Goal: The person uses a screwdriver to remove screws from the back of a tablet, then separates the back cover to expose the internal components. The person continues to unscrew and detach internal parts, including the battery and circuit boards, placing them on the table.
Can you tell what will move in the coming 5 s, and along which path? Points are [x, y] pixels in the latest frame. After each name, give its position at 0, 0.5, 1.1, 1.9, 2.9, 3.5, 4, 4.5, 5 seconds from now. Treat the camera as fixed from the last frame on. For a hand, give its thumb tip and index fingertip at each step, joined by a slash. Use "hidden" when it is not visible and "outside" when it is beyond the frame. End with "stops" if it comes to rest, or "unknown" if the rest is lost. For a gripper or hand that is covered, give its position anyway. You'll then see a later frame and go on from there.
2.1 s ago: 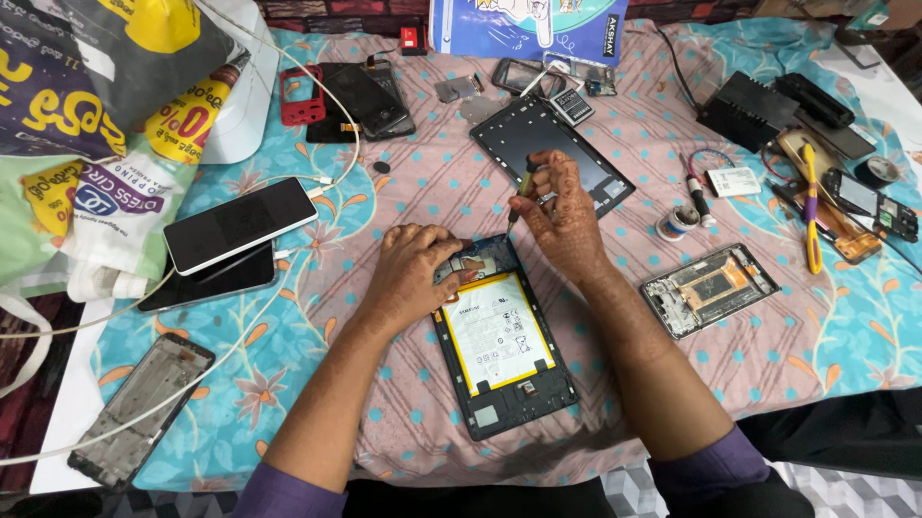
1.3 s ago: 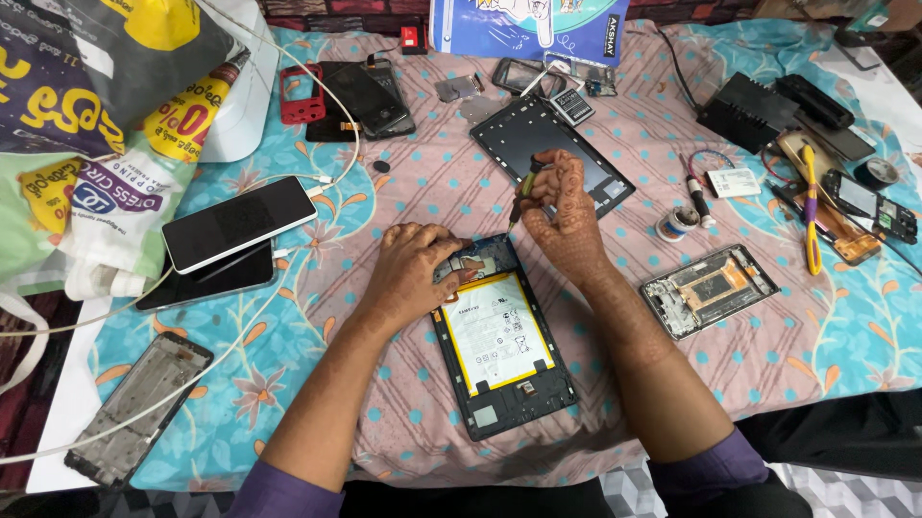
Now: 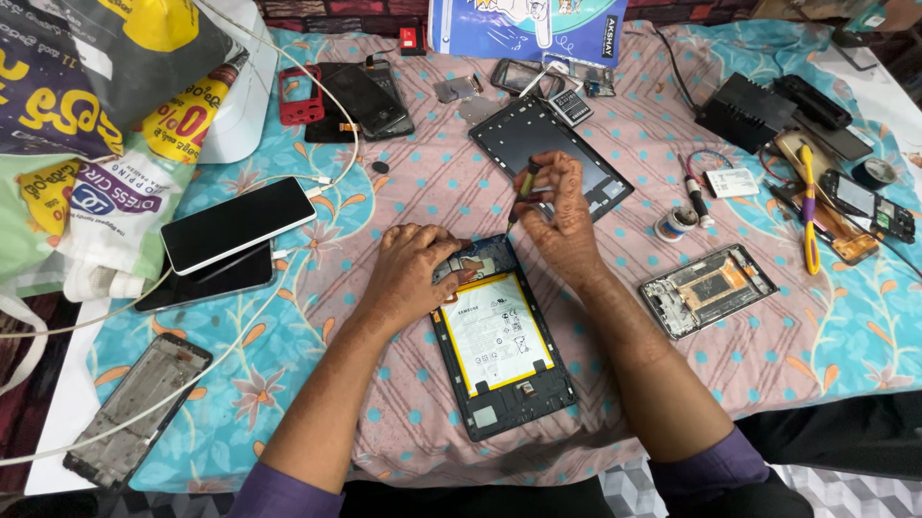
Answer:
green and black precision screwdriver: [523, 191] [523, 192] [521, 195] [522, 194] [526, 188] [515, 208] [577, 168] [560, 179] [511, 204]
right hand: [522, 203]/[538, 160] [517, 209]/[539, 161] [516, 213]/[535, 163] [518, 208]/[538, 163] [521, 215]/[504, 209] [512, 245]/[510, 238] [556, 190]/[554, 185] [537, 194]/[559, 127] [497, 226]/[526, 148]

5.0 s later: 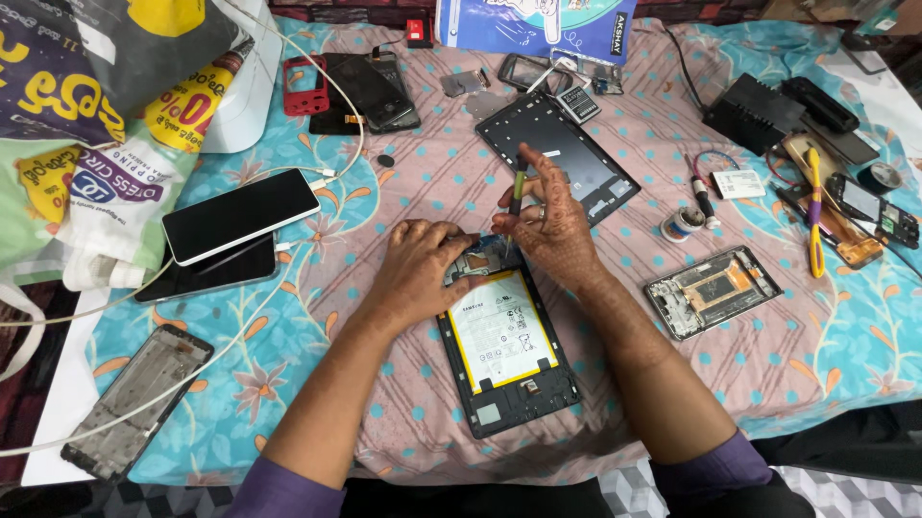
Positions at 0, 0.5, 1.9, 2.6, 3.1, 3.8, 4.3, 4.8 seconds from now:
opened tablet with exposed white battery: [504, 334] [498, 322] stops
left hand: [479, 285]/[472, 239] [466, 267]/[469, 231] [460, 267]/[459, 237] stops
right hand: [501, 222]/[532, 143] [507, 215]/[541, 144] [503, 224]/[520, 167] [493, 228]/[515, 181] [510, 218]/[531, 169] [501, 230]/[520, 178] [508, 226]/[515, 188] [512, 214]/[509, 191]

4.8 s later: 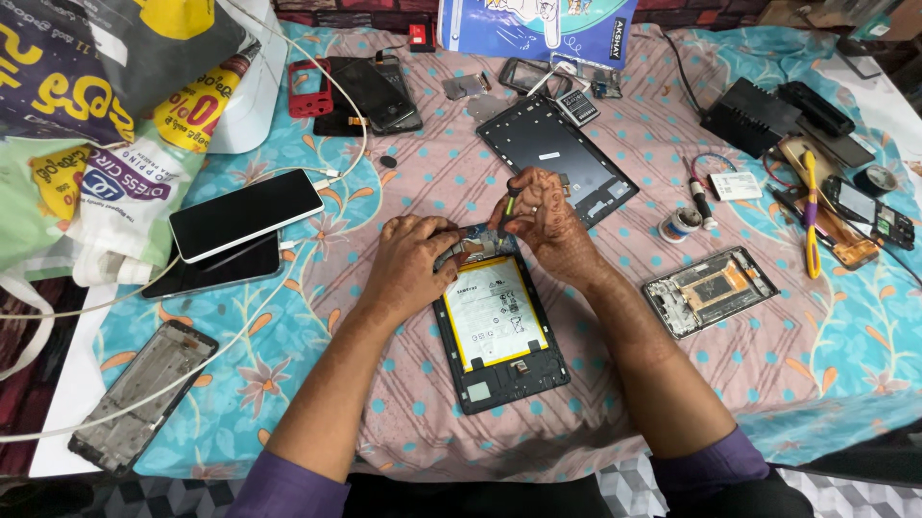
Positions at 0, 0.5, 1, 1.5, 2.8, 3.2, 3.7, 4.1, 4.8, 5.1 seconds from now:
green and black precision screwdriver: [507, 210] [526, 192] [504, 209] [494, 217] stops
left hand: [457, 264]/[459, 235] [453, 256]/[455, 230] [435, 243]/[439, 229] [438, 241]/[441, 229] [442, 247]/[447, 226] [443, 246]/[447, 226] [454, 256]/[455, 238] [443, 247]/[449, 228] [427, 246]/[444, 222] [426, 244]/[445, 223]
right hand: [514, 211]/[510, 188] [511, 211]/[543, 160] [492, 229]/[519, 178] [483, 238]/[507, 189] [494, 226]/[508, 186] [490, 231]/[512, 179] [489, 228]/[511, 178] [489, 231]/[508, 181] stops

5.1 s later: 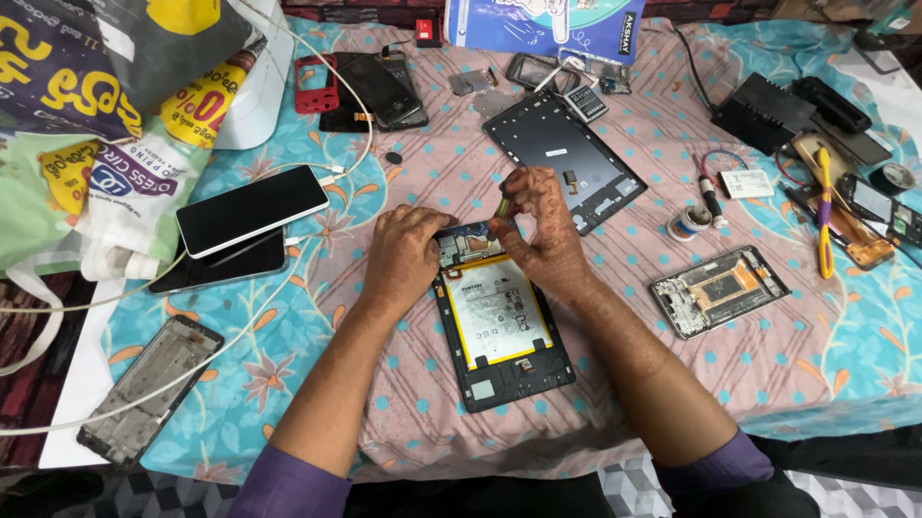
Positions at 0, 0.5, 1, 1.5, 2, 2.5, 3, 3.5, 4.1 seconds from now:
left hand: [431, 243]/[450, 221] [441, 249]/[454, 219] [445, 253]/[462, 220] [451, 260]/[469, 228] [454, 263]/[472, 229] [451, 260]/[470, 217] [452, 256]/[468, 246] [452, 257]/[466, 243] [448, 255]/[463, 239]

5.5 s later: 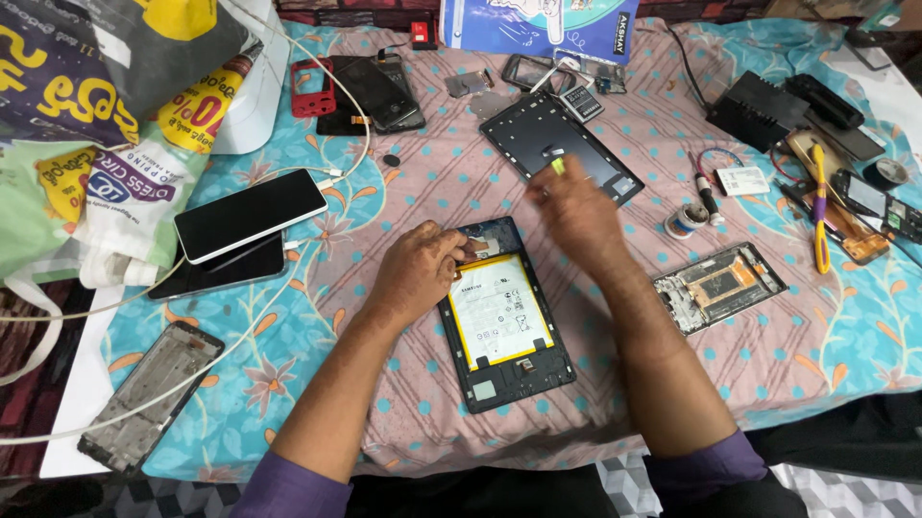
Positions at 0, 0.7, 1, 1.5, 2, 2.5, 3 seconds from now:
green and black precision screwdriver: [559, 170] [615, 146] [595, 166] [486, 208] [478, 214] [463, 221] [458, 221]
left hand: [448, 257]/[461, 247] [445, 258]/[461, 248] [431, 240]/[443, 227] [445, 247]/[436, 225] stops
right hand: [535, 200]/[535, 192] [587, 164]/[586, 147] [565, 177]/[598, 115] [466, 230]/[519, 162] [467, 238]/[509, 187] [452, 249]/[461, 189] [457, 240]/[461, 191]

